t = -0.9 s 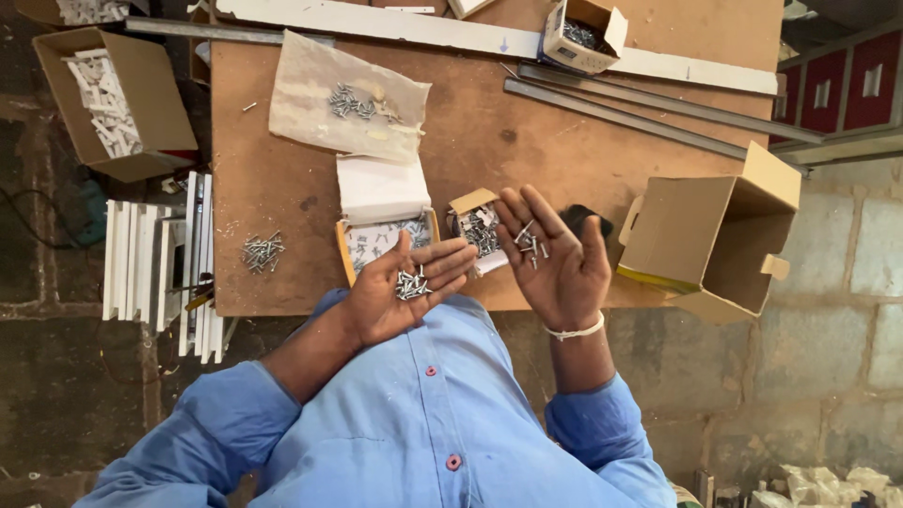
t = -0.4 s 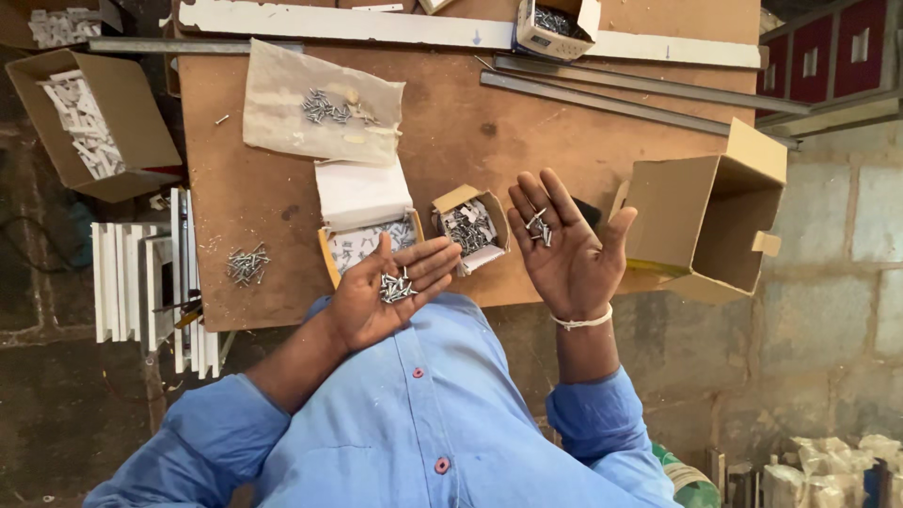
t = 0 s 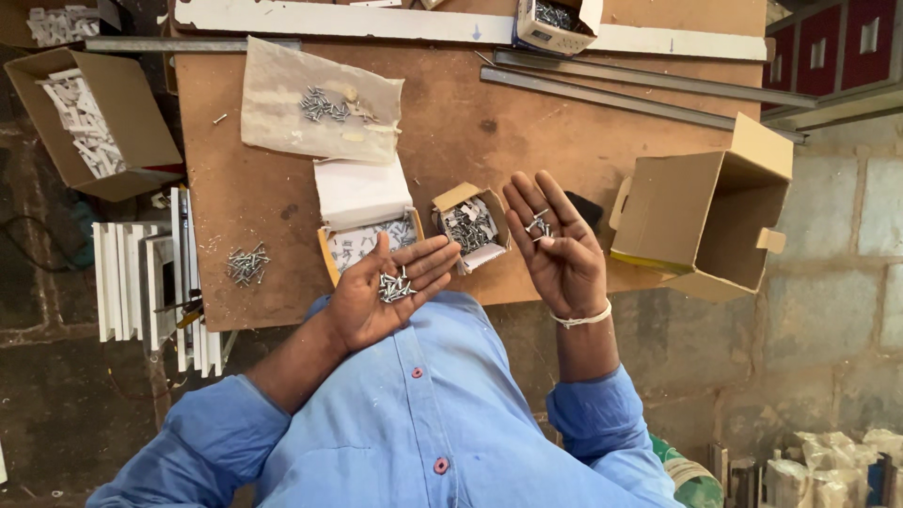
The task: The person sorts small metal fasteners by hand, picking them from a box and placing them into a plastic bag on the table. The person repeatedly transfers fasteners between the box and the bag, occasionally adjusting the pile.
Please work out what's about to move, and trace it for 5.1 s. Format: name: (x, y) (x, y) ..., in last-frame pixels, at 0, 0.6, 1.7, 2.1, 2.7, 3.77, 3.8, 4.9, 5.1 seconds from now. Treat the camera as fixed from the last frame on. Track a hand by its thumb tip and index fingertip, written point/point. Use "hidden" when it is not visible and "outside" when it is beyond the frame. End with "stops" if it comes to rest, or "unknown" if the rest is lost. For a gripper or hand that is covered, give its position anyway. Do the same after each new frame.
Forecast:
larger handful of silver screws: (395, 286) (394, 288) (404, 281) (405, 278) (406, 278) (407, 278) (408, 278) (410, 277) (415, 277)
small handful of silver screws: (539, 226) (528, 241) (463, 269) (451, 268) (454, 269) (457, 273) (457, 273) (467, 263) (471, 261)
left hand: (382, 231)/(444, 240) (378, 230)/(444, 242) (388, 227)/(435, 243) (391, 224)/(433, 235) (392, 222)/(434, 228) (390, 223)/(432, 228) (390, 223)/(431, 228) (396, 220)/(451, 237) (405, 223)/(460, 234)
right hand: (544, 245)/(540, 175) (543, 230)/(518, 185) (446, 267)/(430, 231) (443, 277)/(426, 235) (467, 268)/(432, 228) (467, 274)/(431, 229) (466, 275)/(432, 230) (454, 263)/(442, 232) (448, 265)/(446, 240)

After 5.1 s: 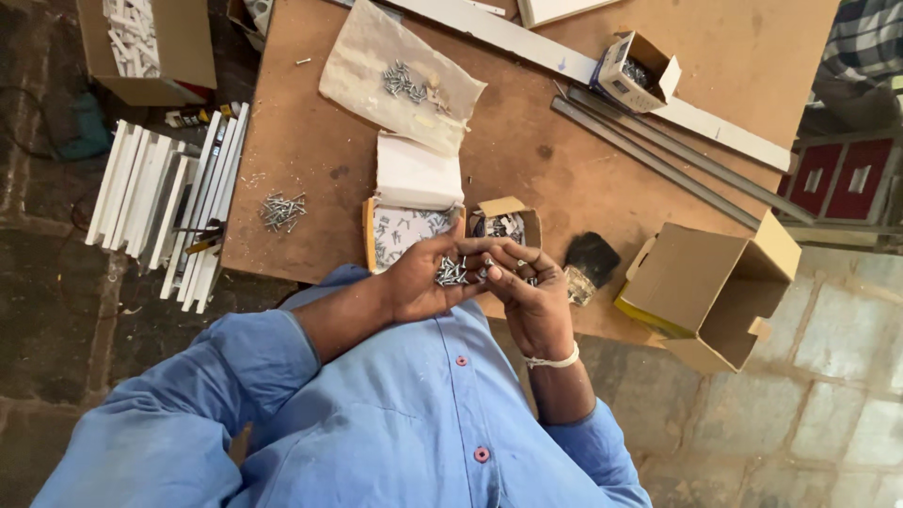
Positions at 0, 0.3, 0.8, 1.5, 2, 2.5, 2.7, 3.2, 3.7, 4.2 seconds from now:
larger handful of silver screws: (451, 272) (454, 270) (456, 268) (442, 271) (442, 275) (445, 276) (442, 273) (440, 267) (439, 272) (435, 282)
small handful of silver screws: (516, 272) (524, 274) (528, 279) (575, 265) hidden hidden hidden hidden hidden hidden
left hand: (457, 218)/(506, 244) (462, 222)/(507, 248) (460, 221)/(498, 246) (449, 220)/(497, 240) (442, 218)/(498, 243) (446, 216)/(504, 244) (441, 215)/(497, 242) (441, 212)/(492, 239) (437, 216)/(491, 240) (433, 226)/(490, 250)
right hand: (495, 270)/(498, 246) (495, 268)/(491, 249) (546, 250)/(511, 234) (674, 292)/(601, 220) (549, 269)/(558, 246) (484, 277)/(487, 272) (522, 262)/(524, 261) outside/(623, 490) (600, 498)/(634, 447) (578, 463)/(576, 447)

